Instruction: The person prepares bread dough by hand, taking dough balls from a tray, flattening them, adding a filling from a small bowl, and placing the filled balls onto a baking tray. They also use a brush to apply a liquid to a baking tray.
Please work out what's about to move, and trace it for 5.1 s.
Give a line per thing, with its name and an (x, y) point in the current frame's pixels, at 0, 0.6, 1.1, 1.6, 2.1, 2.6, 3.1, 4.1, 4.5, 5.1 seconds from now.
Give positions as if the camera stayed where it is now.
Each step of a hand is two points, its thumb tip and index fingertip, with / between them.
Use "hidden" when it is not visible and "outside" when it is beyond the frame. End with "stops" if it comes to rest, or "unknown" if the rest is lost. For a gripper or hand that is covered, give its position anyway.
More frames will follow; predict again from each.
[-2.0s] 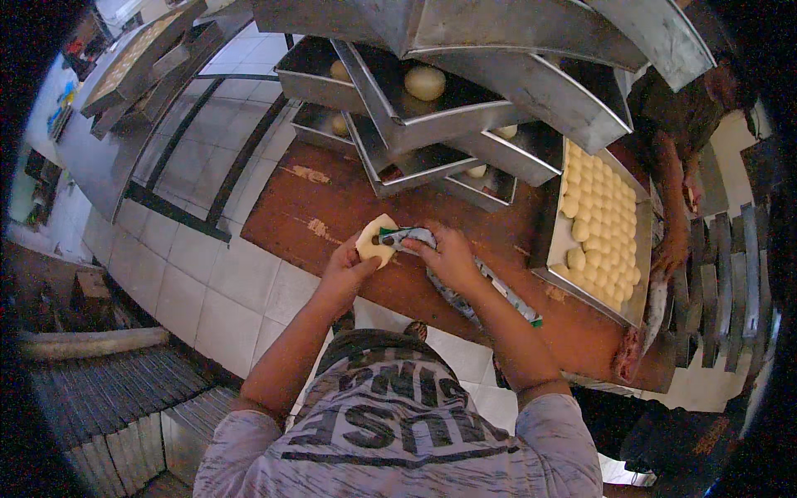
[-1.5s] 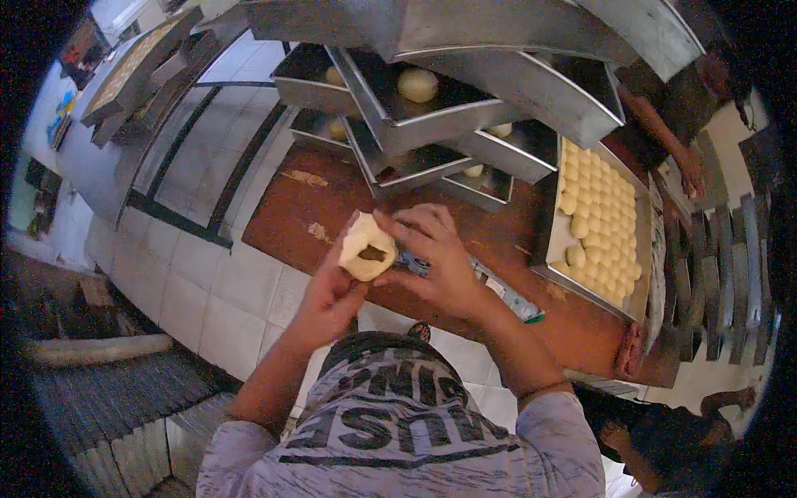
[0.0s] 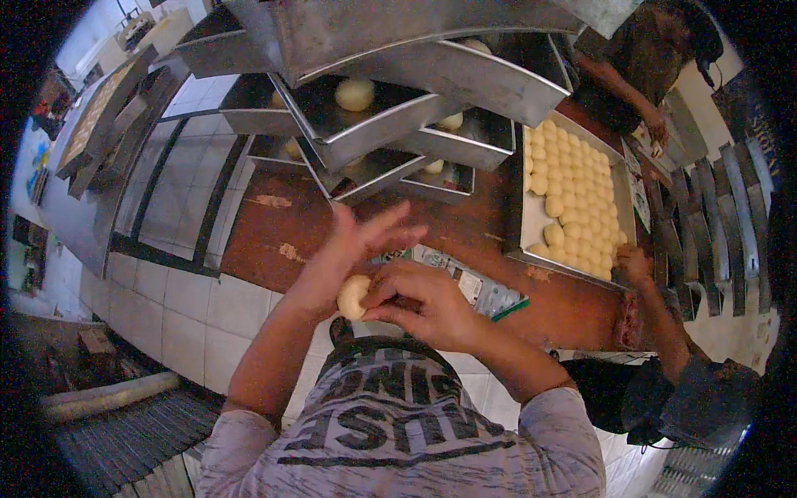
silver and green filling bag: (458, 279) (458, 279) (458, 279) (458, 279) (458, 279) (458, 279) (458, 279) (458, 279) (421, 269) (423, 265)
pale dough ball: (355, 296) (378, 253) hidden outside stops
pale dough ball: (539, 251) (539, 251) (539, 251) (539, 251) (539, 251) (553, 244) (310, 305) (346, 300) (311, 252) (306, 240)
left hand: (343, 203)/(409, 220) (393, 242)/(370, 228) (296, 246)/(282, 240) (306, 257)/(292, 247) (291, 253)/(277, 238) (329, 265)/(325, 257) (311, 290)/(324, 286) (339, 288)/(346, 280) (317, 266)/(313, 245) (308, 269)/(303, 231)
right hand: (375, 312)/(374, 301) (392, 273)/(380, 225) unknown

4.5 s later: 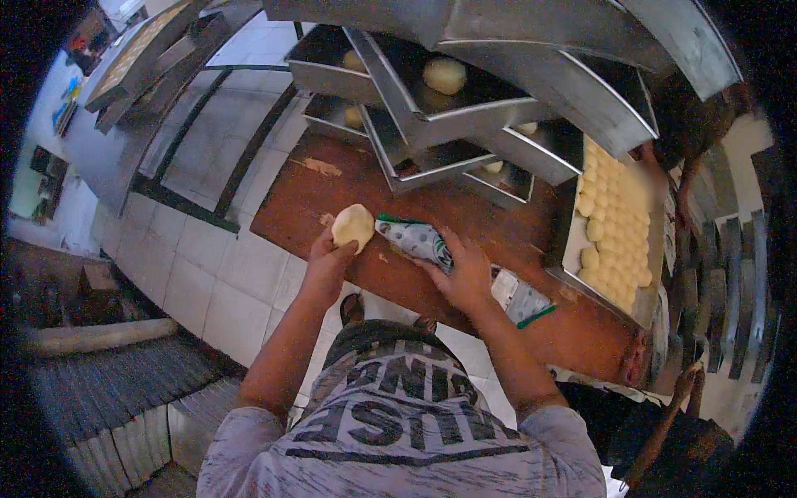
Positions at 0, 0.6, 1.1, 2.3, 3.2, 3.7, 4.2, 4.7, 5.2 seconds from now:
pale dough ball: (352, 227) (354, 214) (428, 251) (408, 293) (434, 268) hidden outside hidden hidden
left hand: (357, 243)/(355, 219) (350, 245)/(351, 203) (418, 263)/(420, 219) (431, 238)/(440, 249) (436, 264)/(428, 219) (326, 223)/(315, 206) (328, 225)/(319, 205) (328, 227)/(318, 205) (313, 216)/(307, 202)
right hand: (424, 264)/(445, 226) (428, 268)/(434, 231) (431, 273)/(434, 231) (435, 301)/(438, 288) (436, 312)/(413, 264) unknown

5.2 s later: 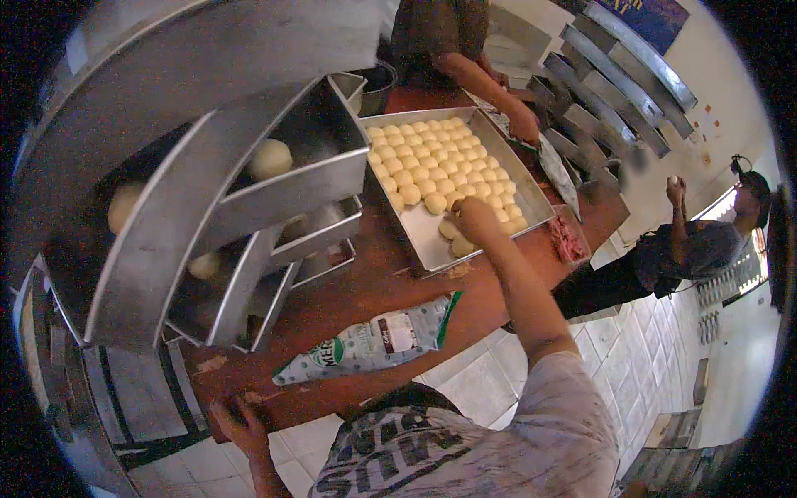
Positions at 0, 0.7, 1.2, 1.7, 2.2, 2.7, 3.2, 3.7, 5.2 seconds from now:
pale dough ball: (450, 229) (289, 392) (248, 407) (300, 368) (281, 369) (295, 370) (323, 366) (320, 374) (286, 376)
left hand: (240, 400)/(229, 394) (300, 395)/(280, 377) (249, 405)/(240, 395) (288, 370)/(291, 358) (294, 388)/(276, 365) (310, 405)/(271, 370) (294, 357)/(308, 349) (292, 362)/(310, 352) (313, 378)/(282, 368)
right hand: (454, 216)/(458, 210) (345, 348)/(341, 319) (335, 366)/(317, 344) (329, 360)/(313, 329) (331, 350)/(314, 328) (314, 389)/(278, 359) (342, 380)/(320, 374) (335, 378)/(317, 371) (311, 385)/(298, 378)

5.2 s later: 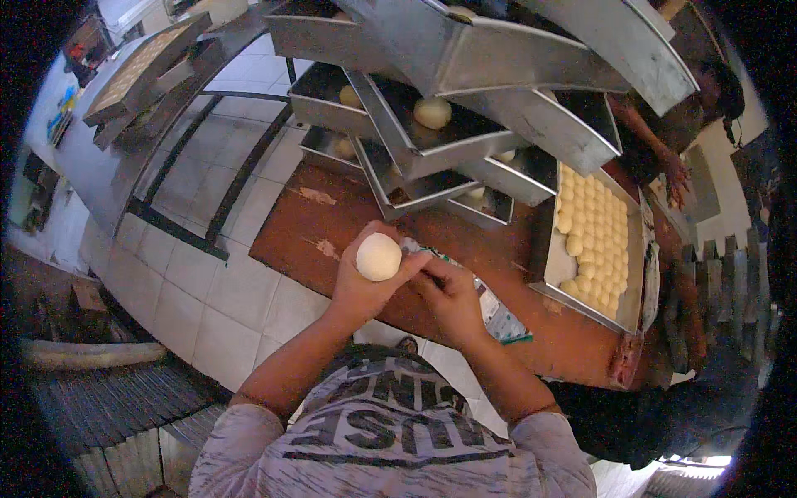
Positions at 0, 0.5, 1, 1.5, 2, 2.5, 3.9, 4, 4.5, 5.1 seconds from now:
silver and green filling bag: (479, 296) (479, 296) (479, 296) (479, 296) (479, 296) (479, 296) (688, 270) (680, 270) (647, 292) (647, 292)
pale dough ball: (379, 256) (430, 283) outside outside outside stops
left hand: (423, 270)/(406, 241) (419, 287)/(418, 220) (316, 234)/(310, 210) (314, 231)/(312, 212) (311, 233)/(306, 211) (311, 233)/(303, 205) (373, 255)/(353, 234) (371, 255)/(351, 234) (350, 250)/(331, 229) (586, 94)/(608, 80)
right hand: (412, 274)/(405, 261) (450, 305)/(422, 244) unknown

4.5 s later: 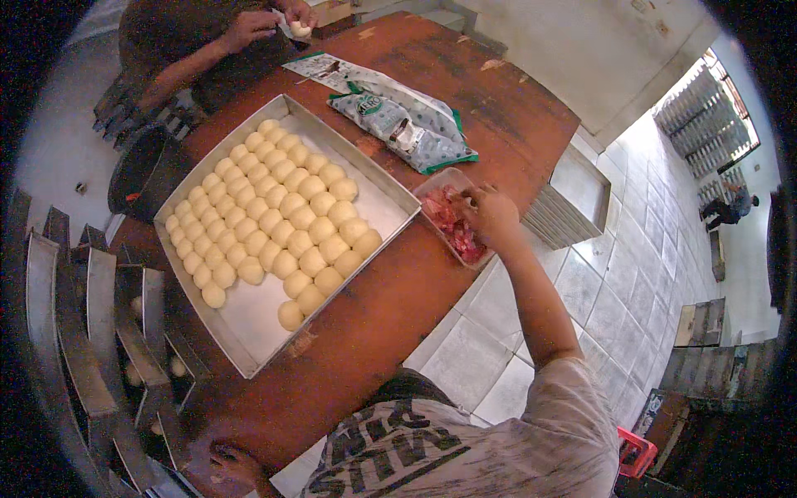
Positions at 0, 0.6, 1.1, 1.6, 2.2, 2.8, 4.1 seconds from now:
right hand: (467, 205)/(470, 199) (487, 180)/(491, 179) (492, 252)/(495, 241) (500, 210)/(502, 204) (346, 338)/(334, 312) (351, 330)/(345, 305) (204, 368)/(244, 353)

